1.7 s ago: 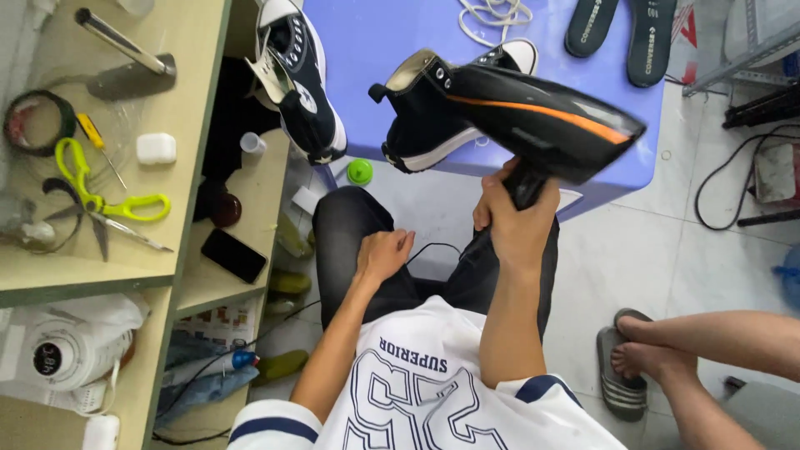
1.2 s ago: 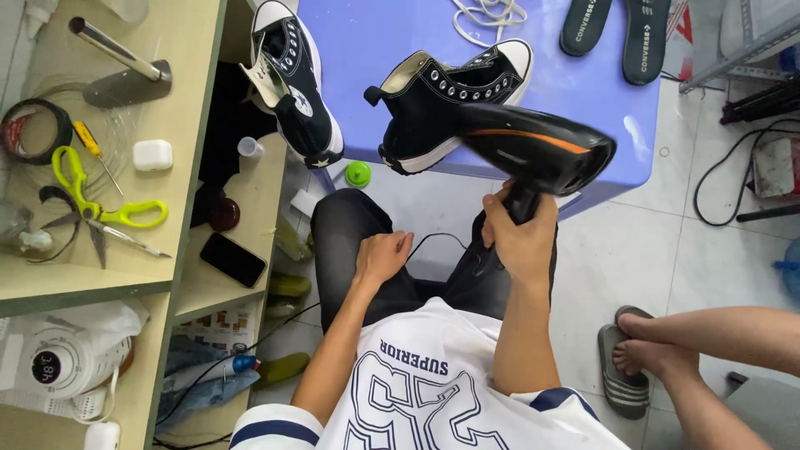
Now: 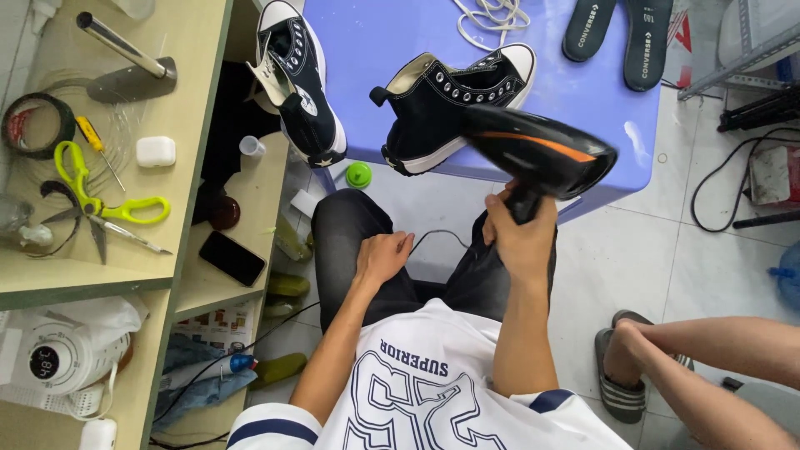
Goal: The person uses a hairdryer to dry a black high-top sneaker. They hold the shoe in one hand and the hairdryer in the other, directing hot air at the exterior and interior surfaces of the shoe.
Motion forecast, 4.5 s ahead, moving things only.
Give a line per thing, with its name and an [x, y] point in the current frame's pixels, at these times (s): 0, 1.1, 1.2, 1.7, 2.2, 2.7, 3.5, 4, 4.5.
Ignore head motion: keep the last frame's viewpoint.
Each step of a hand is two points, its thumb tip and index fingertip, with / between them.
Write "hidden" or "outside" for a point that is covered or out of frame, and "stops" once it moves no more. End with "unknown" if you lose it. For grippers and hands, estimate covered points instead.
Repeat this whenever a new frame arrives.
black hairdryer with orange stripe: [540, 153] [520, 159] [525, 157] [531, 155] [610, 165] [642, 173] [578, 169] [592, 162] [593, 161]
right hand: [491, 195]/[503, 188] [477, 204]/[487, 196] [483, 198]/[492, 190] [490, 202]/[501, 194] [551, 213]/[570, 208] [570, 220]/[591, 213] [517, 216]/[532, 207] [529, 202]/[541, 198] [531, 202]/[547, 198]

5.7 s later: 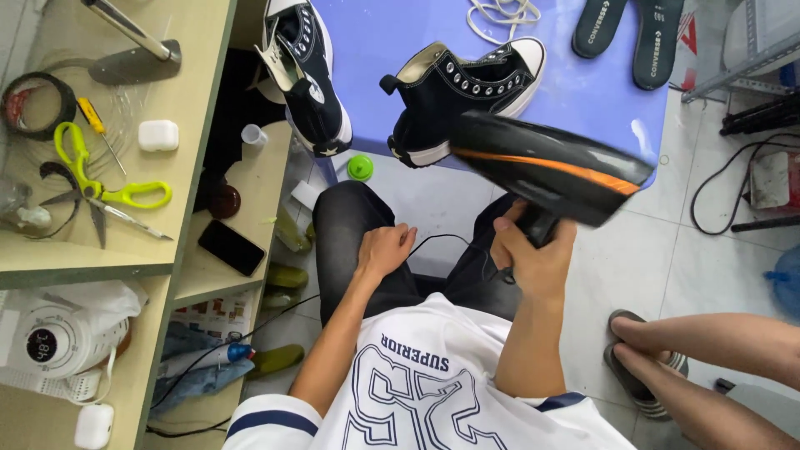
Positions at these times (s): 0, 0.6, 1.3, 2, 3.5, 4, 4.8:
black hairdryer with orange stripe: [550, 170] [573, 163] [599, 165] [600, 155] [584, 150] [563, 160] [522, 177]
right hand: [502, 219]/[515, 203] [514, 213]/[529, 204] [533, 207]/[542, 205] [542, 201]/[558, 194] [537, 199]/[552, 191] [505, 206]/[520, 197] [482, 227]/[490, 204]

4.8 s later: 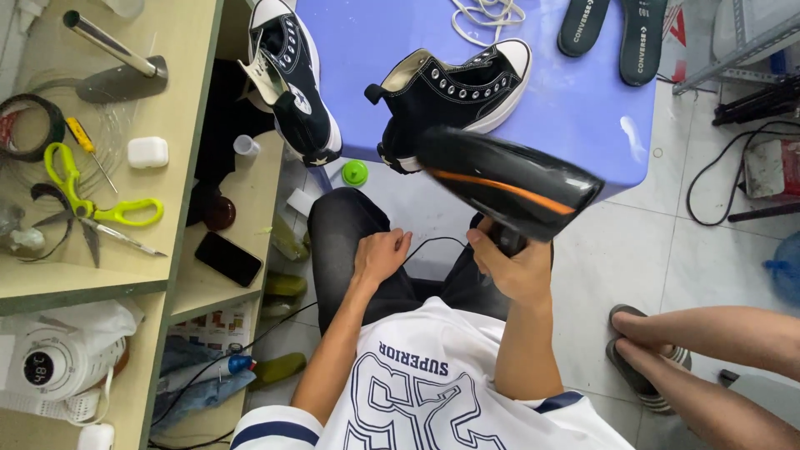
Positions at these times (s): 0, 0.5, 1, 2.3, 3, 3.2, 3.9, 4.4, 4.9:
black hairdryer with orange stripe: [510, 183] [517, 179] [497, 188] [482, 187] [562, 170] [594, 177] [570, 189] [529, 203] [521, 211]
black high-top sneaker: [442, 103] [442, 103] [442, 103] [442, 103] [442, 103] [442, 103] [442, 129] [438, 138] [445, 142]
left hand: [408, 234]/[398, 254] [409, 235]/[398, 255] [408, 236]/[398, 255] [408, 235]/[398, 255] [391, 198]/[382, 187] [421, 131]/[360, 89] [410, 202]/[432, 182] [351, 188]/[391, 170] [421, 212]/[415, 194]
right hand: [473, 232]/[480, 211] [475, 225]/[473, 221] [464, 216]/[463, 242] [452, 222]/[452, 222] [509, 216]/[515, 208] [531, 218]/[539, 208] [529, 243]/[539, 228] [496, 257]/[498, 256] [490, 268]/[494, 259]

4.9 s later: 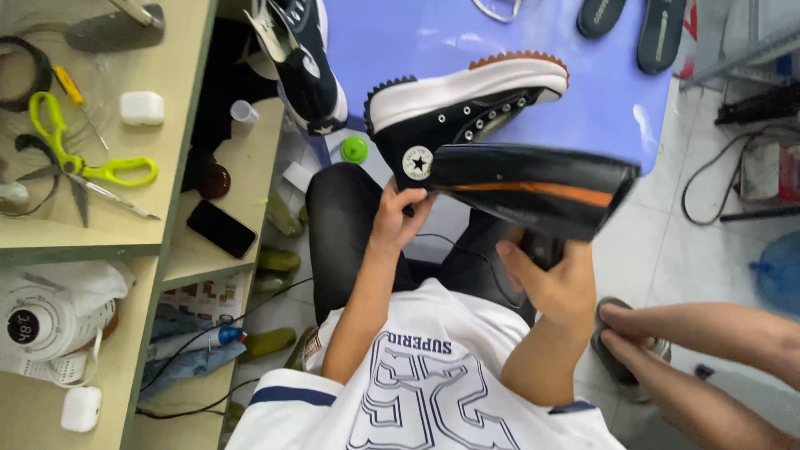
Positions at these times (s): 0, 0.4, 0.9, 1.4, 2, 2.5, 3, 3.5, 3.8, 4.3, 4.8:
black hairdryer with orange stripe: [535, 188] [522, 182] [519, 175] [549, 159] [580, 157] [604, 151] [581, 159] [549, 178] [572, 167] [607, 152] [585, 150]
black high-top sneaker: [456, 115] [457, 112] [458, 109] [455, 116] [455, 112] [458, 96] [458, 99] [454, 101] [452, 96] stops
left hand: [426, 188]/[421, 168] [429, 185]/[426, 170] [398, 153]/[412, 149] [419, 155]/[415, 145] [409, 154]/[416, 148] [414, 149]/[427, 142] [413, 150]/[429, 142] [395, 154]/[416, 137] [398, 151]/[419, 139] [408, 158]/[420, 141] [402, 166]/[415, 136]
right hand: [498, 245]/[503, 235] [489, 238]/[495, 215] [491, 227]/[499, 215] [511, 218]/[525, 200] [524, 209]/[538, 192] [547, 192]/[558, 183] [531, 215]/[550, 199] [514, 231]/[526, 203] [523, 224]/[544, 204] [543, 194]/[557, 192] [529, 199]/[544, 193]

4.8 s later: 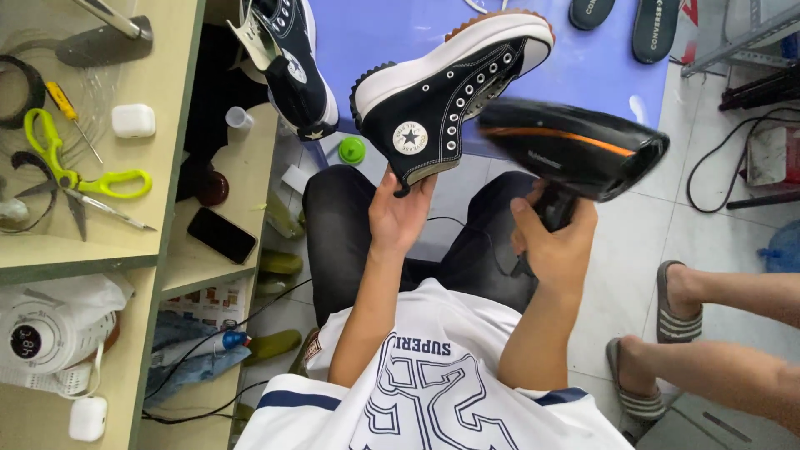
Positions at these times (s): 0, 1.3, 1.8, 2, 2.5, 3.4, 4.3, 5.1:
black hairdryer with orange stripe: [572, 148] [614, 168] [579, 134] [557, 131] [568, 136] [549, 102] [569, 124] [572, 90]
black high-top sneaker: [440, 94] [432, 36] [427, 65] [426, 64] [429, 63] [421, 88] [420, 40] [420, 40]
black high-top sneaker: [288, 65] [288, 65] [288, 65] [288, 65] [288, 65] [288, 65] [287, 59] [287, 18]
left hand: [391, 170]/[403, 139] [410, 21]/outside [400, 119]/[401, 129] [399, 124]/[402, 132] [398, 131]/[399, 132] [402, 164]/[404, 168] [269, 79]/[263, 76] [295, 74]/[275, 69]
right hand: [518, 198]/[533, 191] [539, 219]/[558, 210] [513, 191]/[528, 175] [493, 188]/[506, 174] [510, 191]/[526, 181] [503, 173]/[518, 157] [512, 179]/[526, 171] [524, 140]/[534, 130]

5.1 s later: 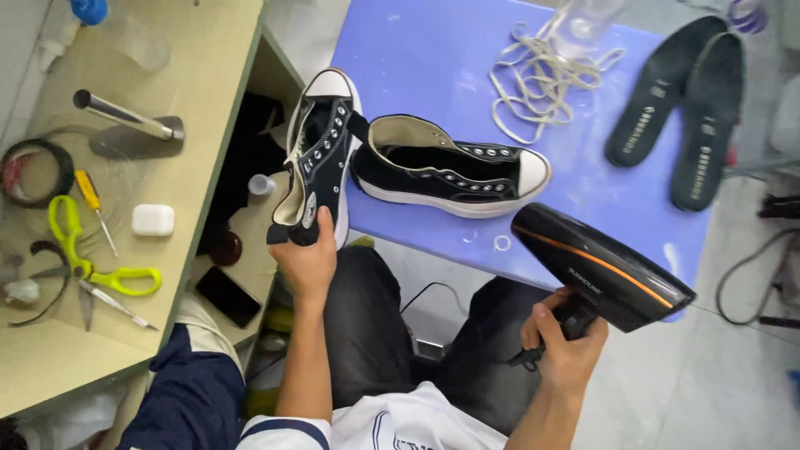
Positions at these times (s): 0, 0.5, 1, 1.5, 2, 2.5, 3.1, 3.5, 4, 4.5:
black hairdryer with orange stripe: [600, 267] [577, 256] [590, 281] [579, 297] [609, 331] [626, 336] [591, 338] [583, 330] [568, 312] [569, 317]
black high-top sneaker: [448, 170] [448, 170] [448, 170] [448, 170] [483, 211] [474, 211] [454, 178] [461, 204] [468, 207] [474, 209]
black high-top sneaker: [319, 156] [317, 157] [328, 168] [327, 191] stops
left hand: [319, 206]/[300, 195] [229, 323]/[263, 305] [321, 207]/[306, 198] [421, 185]/[385, 144] [491, 202]/[469, 200] [452, 215]/[429, 176] [387, 181]/[399, 180] [391, 199]/[390, 224] [418, 216]/[432, 180] [423, 219]/[432, 205]
right hand: [544, 306]/[556, 296] [518, 293]/[528, 284] [528, 319]/[536, 315] [518, 337]/[533, 332] [529, 365]/[551, 357] [561, 376]/[575, 367] [518, 367]/[536, 363] [511, 363]/[528, 360] [506, 345]/[520, 346] [511, 350]/[527, 348]

